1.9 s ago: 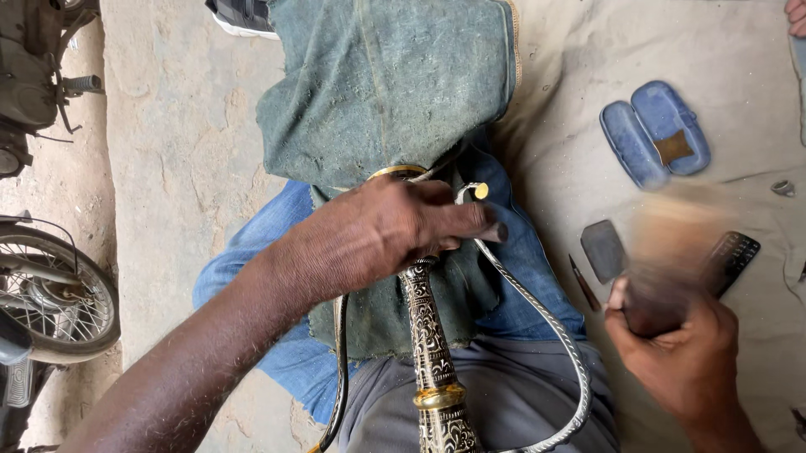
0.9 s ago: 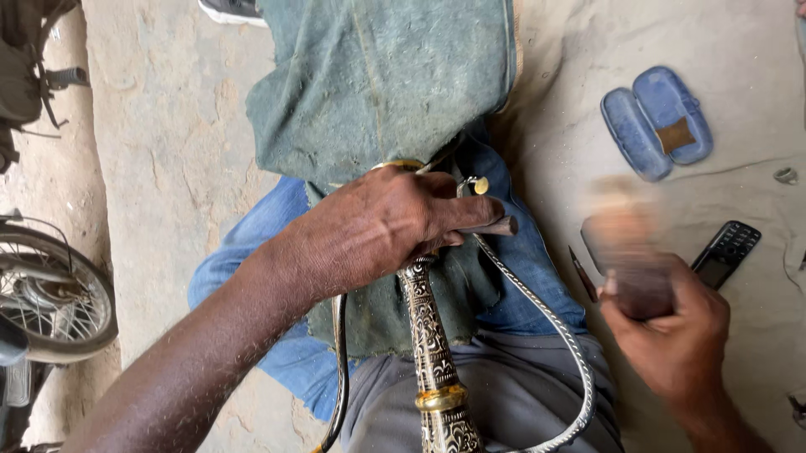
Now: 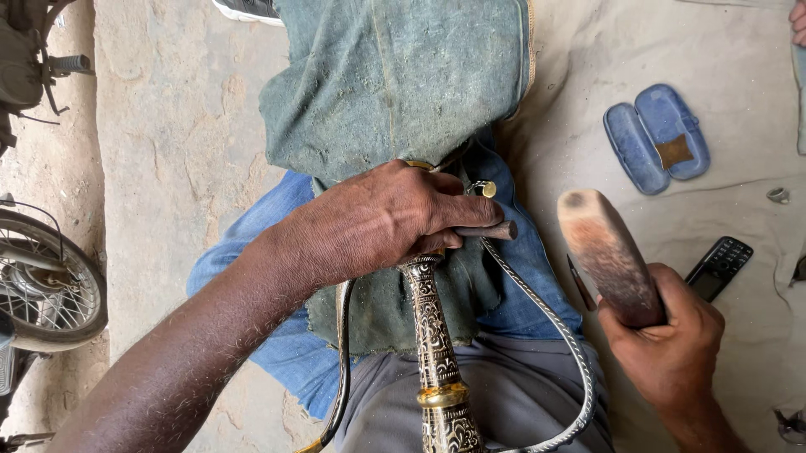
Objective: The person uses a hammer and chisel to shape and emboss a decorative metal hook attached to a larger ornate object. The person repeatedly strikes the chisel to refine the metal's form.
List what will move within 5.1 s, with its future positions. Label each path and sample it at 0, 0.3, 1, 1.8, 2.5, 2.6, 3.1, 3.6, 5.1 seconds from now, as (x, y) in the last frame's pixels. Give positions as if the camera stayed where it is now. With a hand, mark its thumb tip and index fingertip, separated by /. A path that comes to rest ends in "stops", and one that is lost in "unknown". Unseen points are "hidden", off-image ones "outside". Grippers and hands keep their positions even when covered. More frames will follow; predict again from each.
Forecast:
wooden mallet stick: (613, 260) (716, 265) (638, 253) (597, 240) (702, 180) (704, 190) (663, 186) (698, 182) (614, 212)
small steel chisel: (485, 230) (484, 226) (485, 209) (488, 199) (492, 163) (487, 159) (491, 165) stops
left hand: (461, 244)/(499, 210) (464, 239)/(507, 210) (466, 219)/(512, 193) (458, 175)/(510, 178) (471, 187)/(501, 144) (467, 184)/(492, 134) (477, 183)/(503, 139) (478, 193)/(513, 142) (472, 202)/(519, 149)
right hand: (606, 298)/(626, 285) (611, 288)/(627, 289) (598, 279)/(619, 272) (589, 282)/(608, 266) (608, 264)/(632, 232) (604, 252)/(622, 233) (616, 257)/(627, 230) (606, 258)/(623, 220) (604, 262)/(618, 232)

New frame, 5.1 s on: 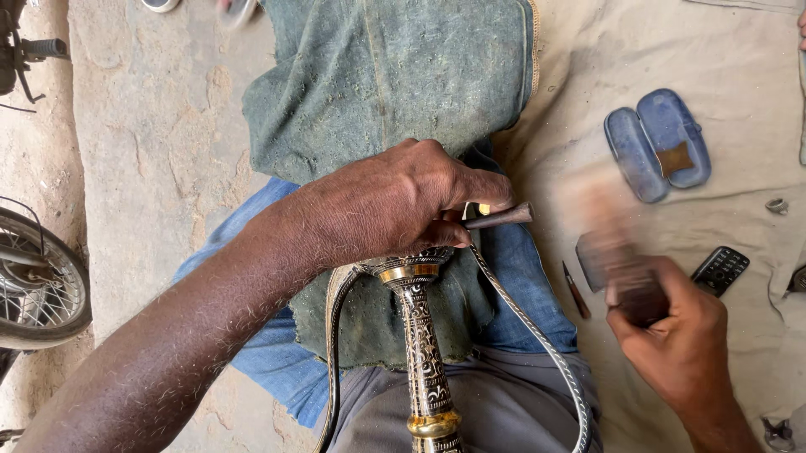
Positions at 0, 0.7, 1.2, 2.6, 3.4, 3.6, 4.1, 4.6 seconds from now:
wooden mallet stick: (617, 249) (681, 238) (633, 261) (622, 192) (694, 146) (683, 153) (699, 141) (658, 159)
small steel chisel: (497, 218) (498, 213) (491, 172) (481, 175) (488, 177) stops
left hand: (473, 253)/(524, 199) (468, 242)/(512, 192) (484, 199)/(505, 149) (468, 216)/(469, 170) (473, 212)/(490, 154) (469, 216)/(490, 158) (474, 213)/(493, 157) (475, 213)/(494, 154)
right hand: (605, 300)/(620, 270) (609, 287)/(631, 265) (588, 307)/(601, 275) (660, 242)/(657, 208) (643, 242)/(645, 197) (643, 247)/(650, 218) (640, 244)/(647, 204) (645, 240)/(654, 202)

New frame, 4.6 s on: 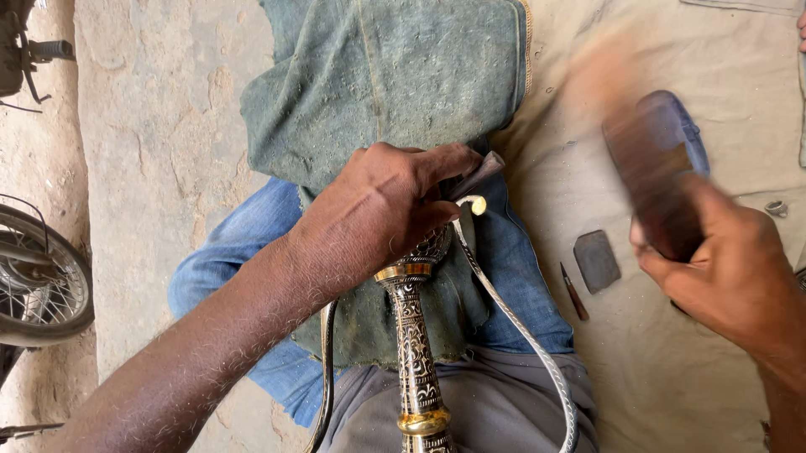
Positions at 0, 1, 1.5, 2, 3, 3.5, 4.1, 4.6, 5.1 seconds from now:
wooden mallet stick: (645, 164) (568, 220) (720, 115) (619, 139) (611, 242) (607, 254) (673, 281) (612, 300) (696, 283)
small steel chisel: (475, 177) (442, 170) (436, 171) (444, 177) (210, 186) (224, 228) (479, 226) (499, 247) (497, 239)
left hand: (459, 215)/(478, 158) (445, 208)/(445, 174) (437, 211)/(432, 163) (439, 217)/(441, 167) (253, 204)/(218, 184) (256, 250)/(243, 232) (465, 251)/(480, 215) (462, 254)/(498, 222) (475, 256)/(504, 221)
right hand: (632, 244)/(640, 206) (619, 256)/(604, 205) (673, 194)/(694, 140) (671, 210)/(674, 160) (598, 289)/(601, 252) (572, 300)/(586, 275) (584, 354)/(609, 320) (589, 361)/(622, 335) (603, 350)/(627, 338)

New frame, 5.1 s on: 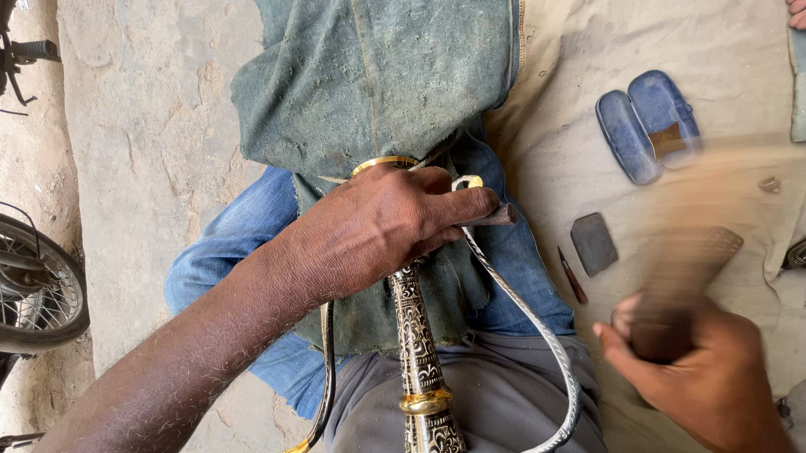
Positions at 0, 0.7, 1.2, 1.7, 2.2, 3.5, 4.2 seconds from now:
wooden mallet stick: (686, 258) (642, 264) (701, 263) (600, 253) (654, 261) (594, 259) (728, 268)
small steel chisel: (489, 216) (486, 219) (484, 217) (487, 207) (488, 212) (486, 203) (484, 184)
left hand: (467, 234)/(495, 199) (466, 240)/(499, 203) (469, 241)/(501, 197) (466, 231)/(506, 191) (469, 230)/(511, 189) (464, 227)/(505, 180) (459, 217)/(492, 170)
right hand: (597, 328)/(620, 315) (592, 338)/(629, 301) (602, 335)/(622, 308) (581, 331)/(609, 298) (578, 331)/(607, 304) (596, 325)/(618, 293) (614, 274)/(650, 250)

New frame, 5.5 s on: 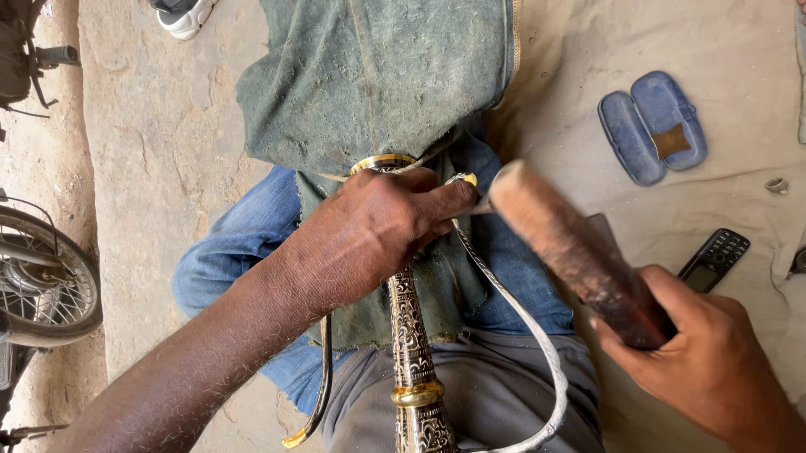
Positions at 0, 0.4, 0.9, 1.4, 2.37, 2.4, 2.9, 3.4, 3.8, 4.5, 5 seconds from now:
wooden mallet stick: (586, 262) (728, 267) (616, 259) (565, 267) (545, 265) (545, 264) (726, 85) (592, 8) outside (532, 228) (539, 226)
small steel chisel: (476, 208) (474, 210) (468, 217) (221, 201) (336, 175) (345, 168) (413, 121) (424, 121) (420, 117) hidden hidden
left hand: (446, 223)/(472, 191) (445, 226)/(468, 189) (447, 236)/(472, 201) (254, 211)/(240, 210) (352, 215)/(349, 188) (358, 210)/(355, 182) (413, 167)/(403, 128) (419, 166)/(420, 109) (423, 162)/(407, 125) (360, 264)/(335, 231) (270, 264)/(248, 235)
right hand: (598, 326)/(627, 294) (601, 301)/(625, 291) (599, 324)/(627, 312) (529, 300)/(539, 276) (517, 280)/(524, 261) (518, 280)/(525, 261) (600, 215)/(629, 167) (585, 126)/(573, 73) (612, 117)/(603, 65) (502, 267)/(515, 237) (509, 254)/(517, 219)

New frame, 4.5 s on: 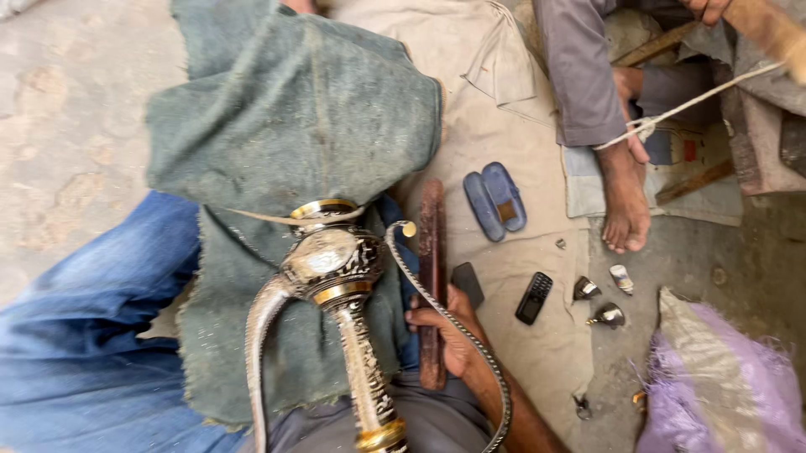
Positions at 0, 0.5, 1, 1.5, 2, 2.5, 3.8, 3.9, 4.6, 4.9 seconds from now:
wooden mallet stick: (432, 283) (433, 282) (432, 258) (443, 281) (587, 271) (565, 246) (493, 263) (499, 262) (496, 208) (465, 265)
small steel chisel: hidden hidden hidden (281, 301) (333, 244) (383, 259) (307, 258) (313, 256) (320, 257) (303, 251)
left hand: (341, 319)/(328, 286) (212, 329)/(198, 295) (169, 351)/(151, 315) (263, 324)/(273, 289) (340, 280)/(330, 249) (371, 287)/(385, 239) (324, 291)/(316, 258) (324, 286)/(318, 240) (326, 284)/(323, 246) (327, 282)/(326, 255)
right hand: (409, 318)/(417, 292) (410, 307)/(412, 276) (401, 293)/(404, 259) (419, 308)/(418, 274) (544, 301)/(567, 247) (558, 307)/(570, 276) (583, 289)/(561, 242) (585, 286)/(560, 233) (549, 284)/(539, 227) (549, 287)/(536, 239)

